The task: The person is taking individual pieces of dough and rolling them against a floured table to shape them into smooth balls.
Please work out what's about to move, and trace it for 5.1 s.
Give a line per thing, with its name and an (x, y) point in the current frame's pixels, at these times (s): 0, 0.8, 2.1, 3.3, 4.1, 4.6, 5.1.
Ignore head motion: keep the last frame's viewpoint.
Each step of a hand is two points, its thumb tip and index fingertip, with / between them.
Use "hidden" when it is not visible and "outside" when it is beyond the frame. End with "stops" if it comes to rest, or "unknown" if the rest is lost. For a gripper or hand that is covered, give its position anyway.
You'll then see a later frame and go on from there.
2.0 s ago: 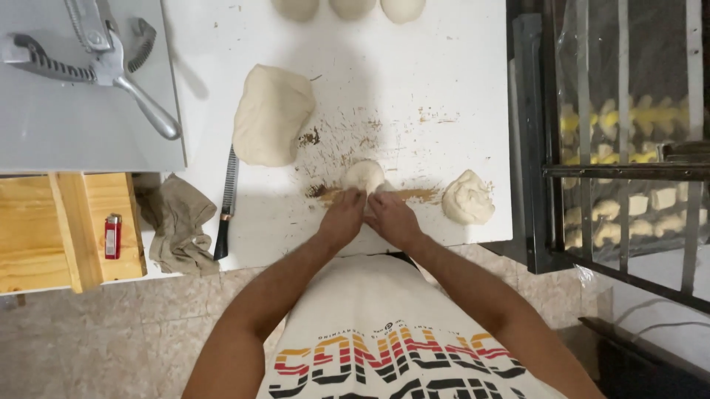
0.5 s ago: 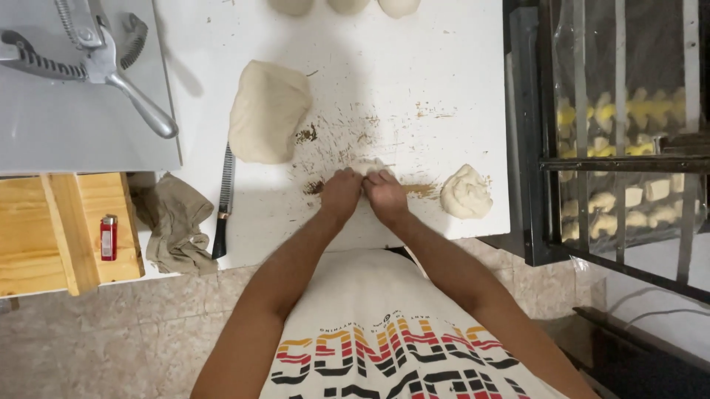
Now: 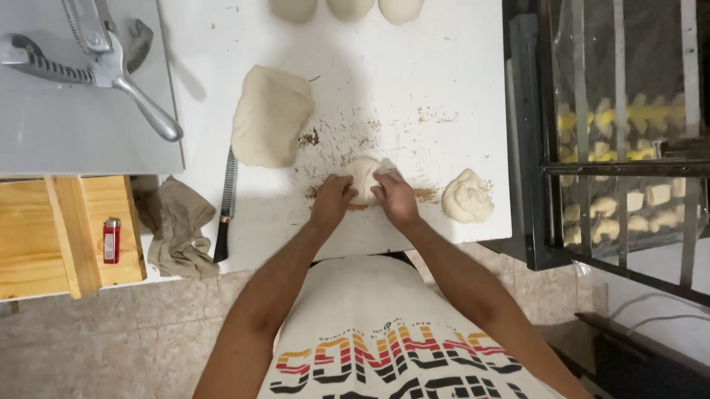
pale dough ball: (363, 180) (365, 162) (368, 176) (364, 175) (407, 168) (378, 191) (367, 194)
left hand: (355, 188)/(351, 179) (361, 174)/(357, 181) (356, 185)/(357, 173) (358, 181)/(355, 176) (417, 168)/(411, 159) (322, 196)/(325, 195) (362, 191)/(355, 191)
right hand: (374, 189)/(375, 175) (368, 177)/(368, 176) (376, 189)/(380, 172) (368, 186)/(369, 173) (437, 153)/(417, 156) (381, 183)/(387, 165) (384, 175)/(376, 176)

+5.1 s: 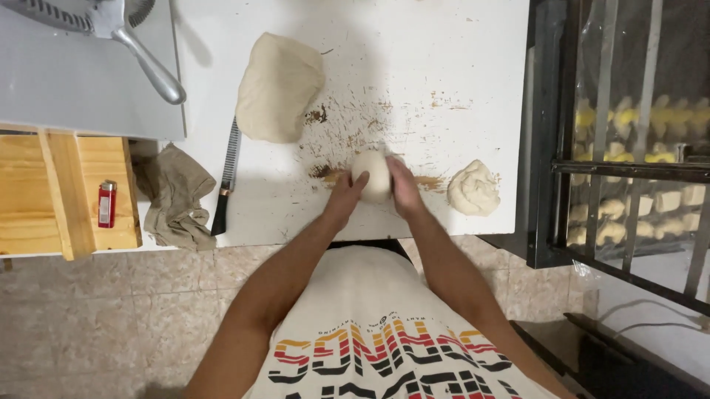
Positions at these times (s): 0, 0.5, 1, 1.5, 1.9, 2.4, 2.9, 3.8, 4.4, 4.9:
pale dough ball: (372, 175) (369, 180) (359, 183) (357, 189) (355, 189) (353, 182) (356, 184) (360, 198) (361, 189) (357, 187)
left hand: (366, 171)/(359, 171) (358, 169)/(354, 173) (339, 168)/(348, 181) (332, 160)/(349, 178) (329, 161)/(345, 174) (323, 168)/(333, 186) (310, 165)/(330, 182) (335, 165)/(355, 182) (322, 165)/(337, 179) (326, 159)/(349, 176)
right hand: (391, 156)/(382, 157) (371, 144)/(363, 149) (375, 156)/(361, 160) (383, 142)/(360, 152) (385, 154)/(359, 157) (411, 148)/(381, 151) (406, 151)/(377, 157) (402, 155)/(369, 160) (417, 158)/(387, 161) (400, 154)/(361, 158)

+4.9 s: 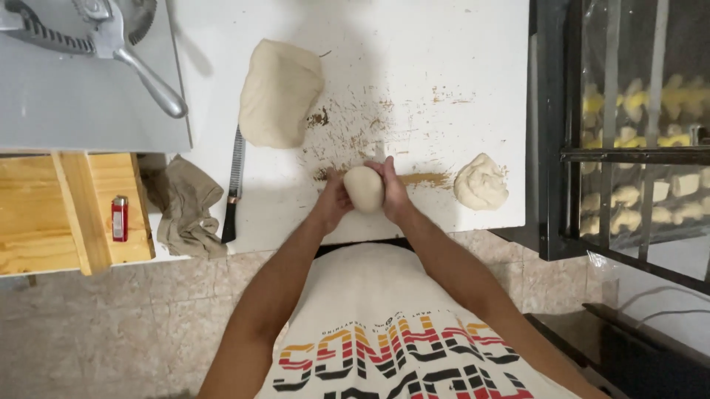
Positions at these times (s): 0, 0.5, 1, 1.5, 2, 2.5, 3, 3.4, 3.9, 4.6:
pale dough ball: (364, 188) (362, 181) (362, 181) (369, 188) (371, 176) (371, 183) (370, 178) (368, 181) (373, 173) (379, 171)
left hand: (331, 161)/(355, 178) (329, 173)/(346, 190) (317, 168)/(331, 182) (346, 167)/(361, 179) (340, 159)/(355, 178) (328, 161)/(343, 175) (341, 150)/(361, 167) (343, 152)/(361, 169) (333, 154)/(353, 175) (343, 160)/(359, 183)
right hand: (405, 153)/(366, 159) (416, 148)/(384, 151) (417, 156)/(396, 159) (397, 154)/(375, 157) (421, 132)/(388, 133) (420, 146)/(397, 147) (402, 149)/(375, 150) (403, 143)/(371, 144) (433, 133)/(392, 133) (432, 123)/(392, 124)

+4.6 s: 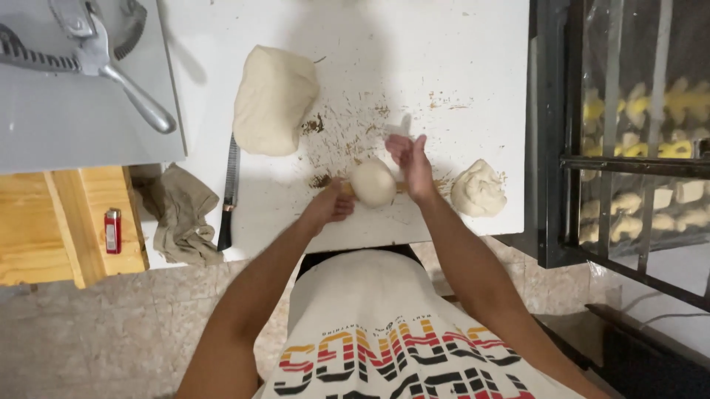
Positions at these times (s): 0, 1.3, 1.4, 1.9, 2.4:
pale dough ball: (373, 183) (423, 158) (433, 132) outside outside
left hand: (336, 172)/(354, 193) (379, 166)/(379, 157) (361, 161)/(352, 144) (350, 164)/(345, 136) (350, 160)/(343, 134)
right hand: (425, 136)/(386, 136) (451, 131)/(416, 132) (465, 107)/(429, 106) outside outside

